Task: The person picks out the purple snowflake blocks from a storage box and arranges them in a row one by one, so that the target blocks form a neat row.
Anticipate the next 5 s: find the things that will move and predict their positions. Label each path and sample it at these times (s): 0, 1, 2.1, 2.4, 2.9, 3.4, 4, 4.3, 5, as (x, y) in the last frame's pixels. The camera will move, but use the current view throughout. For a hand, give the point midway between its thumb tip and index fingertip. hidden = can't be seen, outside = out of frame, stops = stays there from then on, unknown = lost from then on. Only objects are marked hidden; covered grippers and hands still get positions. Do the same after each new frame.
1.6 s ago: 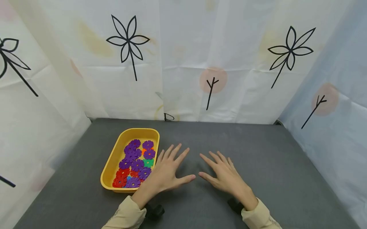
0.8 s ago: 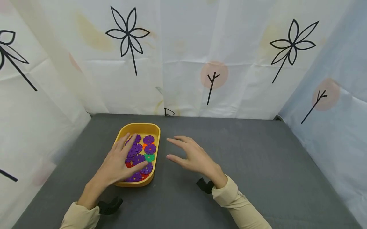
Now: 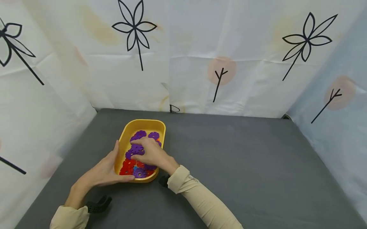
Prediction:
purple snowflake block: (136, 149) (136, 149) (133, 145) (143, 142) (173, 140) (178, 153) stops
right hand: (129, 150) (131, 156) (127, 146) (138, 142) (167, 140) (172, 154) (164, 145) (145, 147) (123, 157)

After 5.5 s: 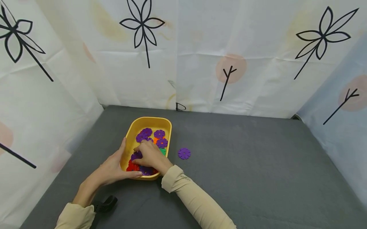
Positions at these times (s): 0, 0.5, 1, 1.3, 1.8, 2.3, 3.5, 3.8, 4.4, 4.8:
purple snowflake block: (136, 156) (136, 156) (136, 156) (136, 155) (136, 155) (136, 154) (183, 138) (194, 146) (197, 151) (197, 152)
right hand: (131, 158) (132, 157) (130, 157) (130, 157) (129, 157) (129, 155) (178, 139) (190, 147) (191, 150) (167, 144)

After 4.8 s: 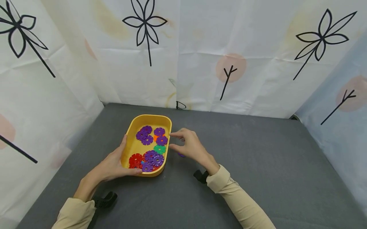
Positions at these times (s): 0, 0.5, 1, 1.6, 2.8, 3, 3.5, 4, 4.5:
purple snowflake block: (147, 167) (147, 167) (146, 165) (143, 165) (137, 165) (136, 165) (140, 163) stops
right hand: (168, 142) (136, 160) (139, 170) (138, 166) stops

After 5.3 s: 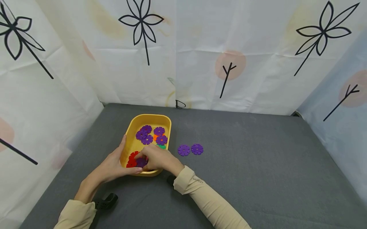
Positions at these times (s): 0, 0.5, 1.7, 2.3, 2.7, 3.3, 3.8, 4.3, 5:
purple snowflake block: (142, 162) (141, 161) (168, 150) (214, 148) stops
right hand: (135, 166) (135, 164) (164, 151) (210, 148) (208, 148) (208, 148) (192, 148) (167, 154) (154, 148)

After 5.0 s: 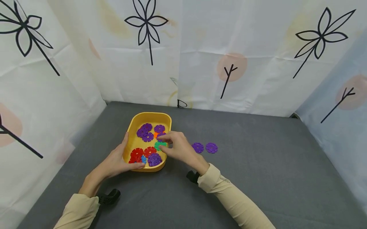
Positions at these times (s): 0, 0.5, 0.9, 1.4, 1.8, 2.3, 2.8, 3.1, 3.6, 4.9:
purple snowflake block: (154, 159) (154, 159) (151, 159) (151, 160) (151, 161) (150, 161) (150, 159) (149, 159) (148, 153) (193, 138)
right hand: (156, 145) (144, 157) (147, 162) (149, 162) (149, 162) (147, 164) (145, 163) (145, 161) (143, 154) (191, 138)

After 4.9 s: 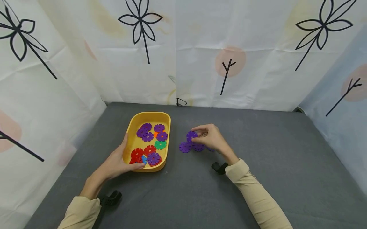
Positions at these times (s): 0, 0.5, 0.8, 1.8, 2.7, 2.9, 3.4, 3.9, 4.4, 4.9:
purple snowflake block: (192, 137) (222, 141) (225, 145) stops
purple snowflake block: (154, 159) (154, 159) (154, 159) (151, 158) (148, 159) (148, 159) (148, 157) (149, 154) (150, 149) (165, 148)
right hand: (191, 136) (222, 140) (225, 143) (144, 159) (147, 162) (146, 162) (145, 161) (145, 159) (144, 152) (159, 151)

